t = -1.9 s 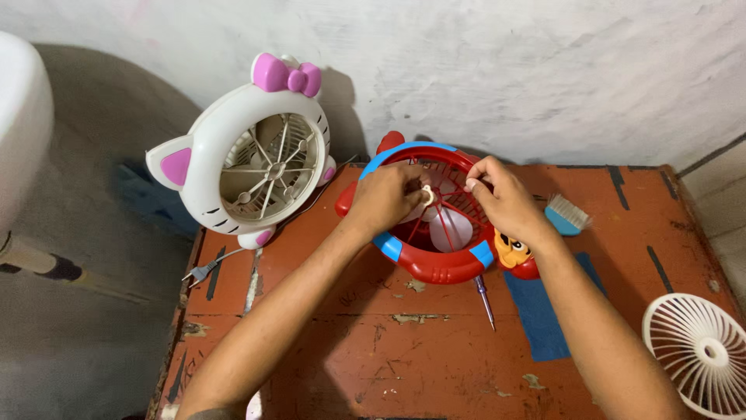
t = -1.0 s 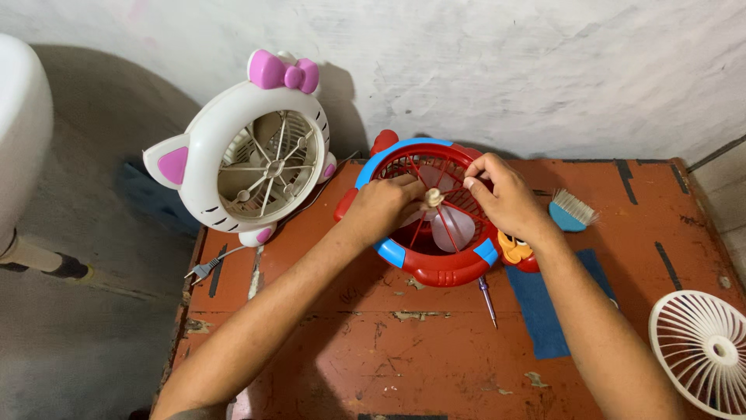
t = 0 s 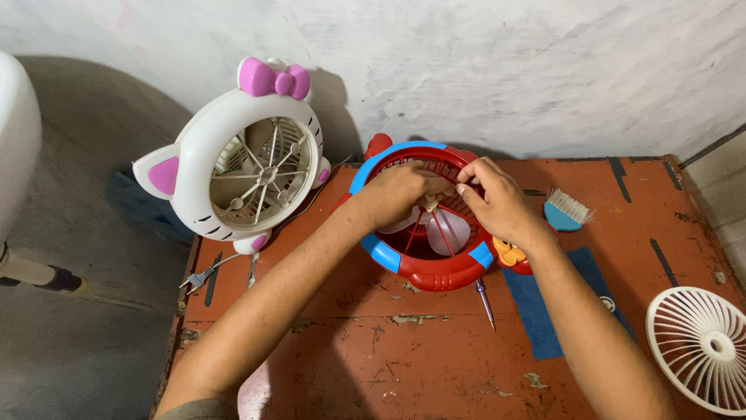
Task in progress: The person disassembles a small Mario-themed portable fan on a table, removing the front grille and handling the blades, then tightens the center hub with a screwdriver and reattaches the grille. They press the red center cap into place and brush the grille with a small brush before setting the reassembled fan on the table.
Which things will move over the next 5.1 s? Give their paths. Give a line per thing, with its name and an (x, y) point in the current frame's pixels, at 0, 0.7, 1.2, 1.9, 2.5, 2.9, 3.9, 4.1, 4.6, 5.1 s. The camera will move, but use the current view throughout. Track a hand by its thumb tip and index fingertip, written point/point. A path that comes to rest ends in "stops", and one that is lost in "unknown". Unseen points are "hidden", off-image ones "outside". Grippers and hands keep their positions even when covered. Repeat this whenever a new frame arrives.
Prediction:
left hand: (421, 204)/(448, 193) (407, 204)/(427, 195) (418, 209)/(428, 195) (436, 221)/(431, 196) (427, 212)/(427, 165) (433, 224)/(438, 184) (423, 203)/(427, 192) stops
right hand: (459, 188)/(463, 181) (443, 208)/(439, 198) (436, 207)/(427, 203) (446, 210)/(442, 199) (461, 209)/(462, 201) (454, 205)/(455, 196) (441, 209)/(437, 200) (439, 212)/(436, 203) (442, 210)/(439, 204) (451, 215)/(438, 205)

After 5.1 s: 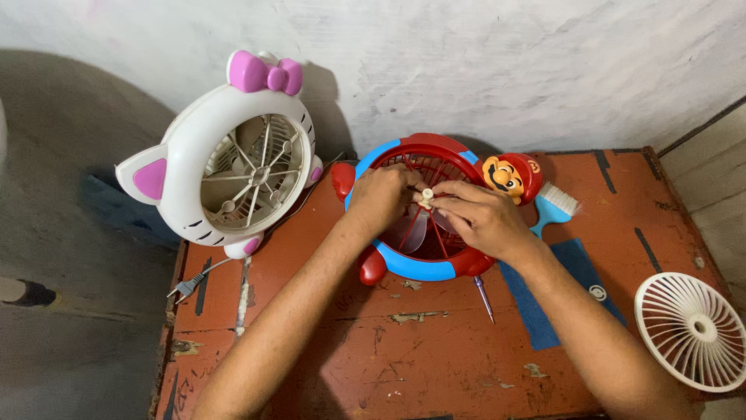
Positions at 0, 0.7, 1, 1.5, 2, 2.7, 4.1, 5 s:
red and blue Mario fan: (424, 207) (422, 206) (422, 204) (421, 202) (421, 195) (412, 188) (421, 206) (421, 208)
purple screwdriver: (484, 296) (484, 296) (484, 296) (484, 296) (484, 296) (556, 255) (453, 162) (443, 166)
small cream hub spindle: (427, 197) (424, 198) (425, 195) (424, 193) (417, 184) (408, 178) (423, 192) (421, 194)
left hand: (420, 196)/(423, 189) (416, 197)/(420, 190) (415, 198)/(420, 185) (416, 194)/(419, 186) (409, 205)/(411, 168) (391, 196)/(398, 167) (413, 196)/(426, 181) (410, 201)/(426, 180)
right hand: (444, 211)/(432, 201) (445, 216)/(430, 206) (446, 215)/(430, 206) (449, 205)/(439, 190) (529, 213)/(531, 202) (544, 222)/(579, 197) (455, 155)/(479, 118) (436, 164)/(456, 127)

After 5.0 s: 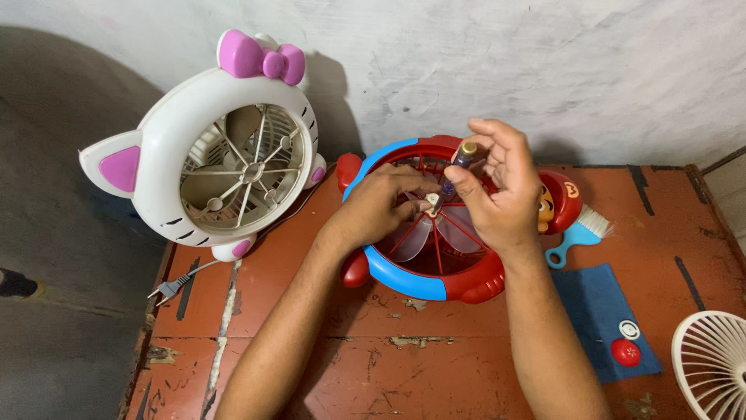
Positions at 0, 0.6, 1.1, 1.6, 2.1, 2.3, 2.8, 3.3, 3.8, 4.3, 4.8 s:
left hand: (418, 210)/(438, 188) (439, 209)/(445, 193) (443, 214)/(440, 201) (447, 220)/(444, 191) (446, 211)/(447, 194) (444, 213)/(436, 196) (445, 222)/(442, 192) (442, 212)/(446, 196) (440, 212)/(445, 195) (435, 208)/(443, 200) (442, 210)/(444, 191)
right hand: (449, 170)/(474, 130) (451, 176)/(453, 136) (436, 183)/(450, 167) (448, 181)/(469, 168) (454, 171)/(455, 151) (447, 175)/(455, 152) (452, 178)/(463, 162) (454, 182)/(442, 175) (458, 180)/(437, 163) (465, 187)/(445, 155) (450, 186)/(458, 164)

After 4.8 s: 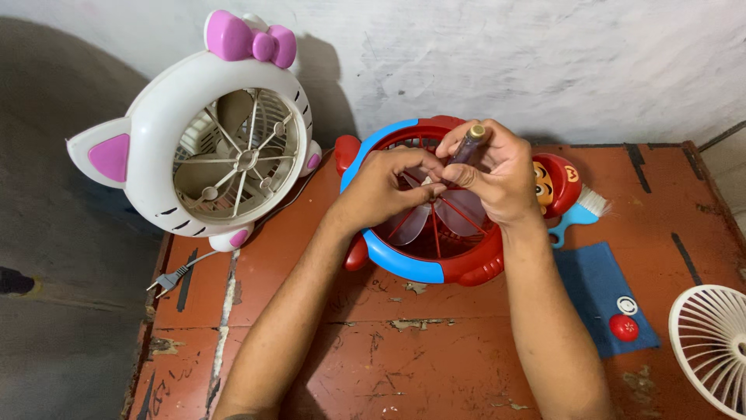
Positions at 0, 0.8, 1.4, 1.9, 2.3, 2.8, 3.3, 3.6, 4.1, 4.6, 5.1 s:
round white fan grille: (729, 346) (729, 346) (729, 346) (729, 346) (701, 316) (644, 315) (676, 342) (691, 325) (695, 315) (705, 311) (645, 244)
purple screwdriver: (462, 154) (454, 160) (470, 140) (642, 261) (745, 409) (707, 386) outside outside outside outside (735, 335)
left hand: (440, 194)/(441, 175) (436, 195)/(437, 182) (419, 167)/(443, 148) (479, 226)/(514, 219) (552, 321)/(586, 322) (526, 301)/(556, 295) (533, 296)/(553, 285) (549, 277)/(559, 254) (529, 286)/(550, 262) (529, 291)/(549, 273) (575, 238)/(584, 201)
right hand: (447, 169)/(455, 146) (463, 170)/(449, 144) (448, 155)/(466, 139) (630, 266)/(621, 244) (712, 360)/(728, 379) (677, 368)/(707, 380) (724, 405)/(740, 411) (737, 406)/outside outside (736, 382)/outside (685, 307)/(715, 289)

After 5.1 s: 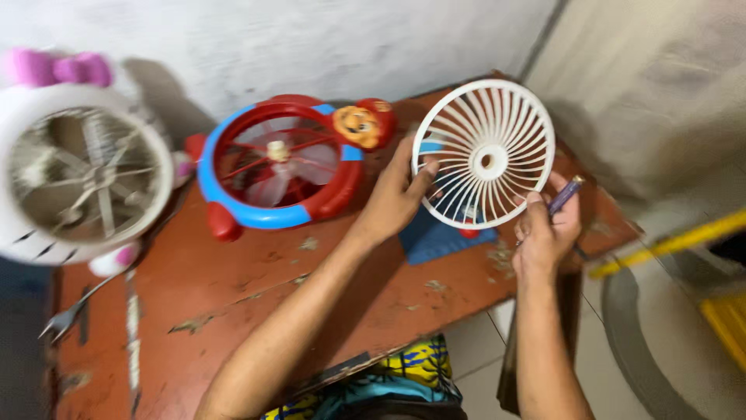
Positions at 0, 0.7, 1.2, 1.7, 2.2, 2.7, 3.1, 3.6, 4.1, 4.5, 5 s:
round white fan grille: (485, 155) (294, 153) (293, 155) (276, 150) stops
purple screwdriver: (561, 199) (337, 125) (331, 125) (447, 144) (494, 209) (487, 196) (454, 189) stops
small white retaining ring: (471, 212) (471, 212) (471, 212) (471, 212) (471, 212) (464, 203) (417, 188) (425, 196) (414, 160) (267, 122) (215, 103)
left hand: (434, 168)/(433, 137) (269, 181)/(245, 170) (289, 175)/(260, 130) (320, 164)/(313, 129) (437, 224)/(446, 208) (436, 222)/(440, 198) (420, 204)/(419, 188) (426, 209)/(429, 195) (420, 182)/(420, 162) (311, 144)/(311, 129) (285, 143)/(291, 133)
right hand: (532, 195)/(548, 174) (362, 138)/(360, 131) (359, 143)/(361, 123) (455, 158)/(457, 155) (483, 220)/(485, 203) (471, 210)/(472, 208) (458, 202)/(456, 190) (460, 232)/(459, 227) (443, 180)/(444, 168) (318, 137)/(318, 128) (298, 131)/(294, 118)

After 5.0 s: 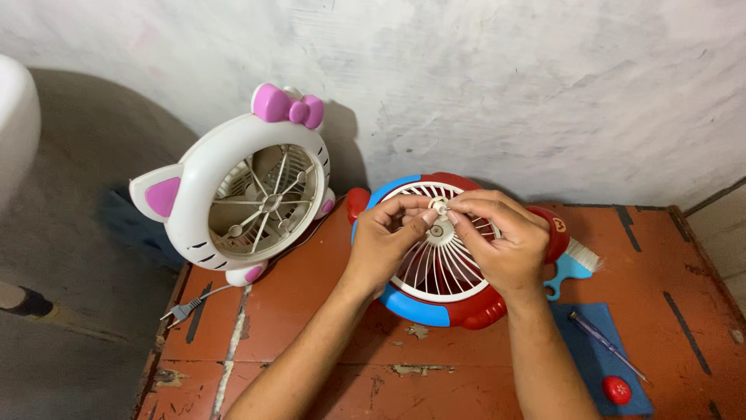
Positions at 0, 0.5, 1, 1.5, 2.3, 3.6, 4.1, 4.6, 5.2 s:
small white retaining ring: (439, 207) (438, 216) (439, 216) (445, 215) (440, 214) (434, 217) (434, 219) stops
left hand: (429, 215)/(435, 205) (429, 214)/(432, 213) (428, 211)/(432, 213) (434, 218)/(437, 215) (426, 217)/(434, 208) (435, 228)/(421, 196) (432, 226)/(418, 193) (431, 224)/(417, 194) (445, 235)/(433, 202)
right hand: (452, 212)/(456, 202) (448, 223)/(452, 213) (450, 225)/(453, 214) (454, 223)/(451, 199) (444, 224)/(437, 203) (446, 229)/(435, 207) (440, 231)/(433, 209) (440, 232)/(433, 207) (441, 219)/(442, 210)

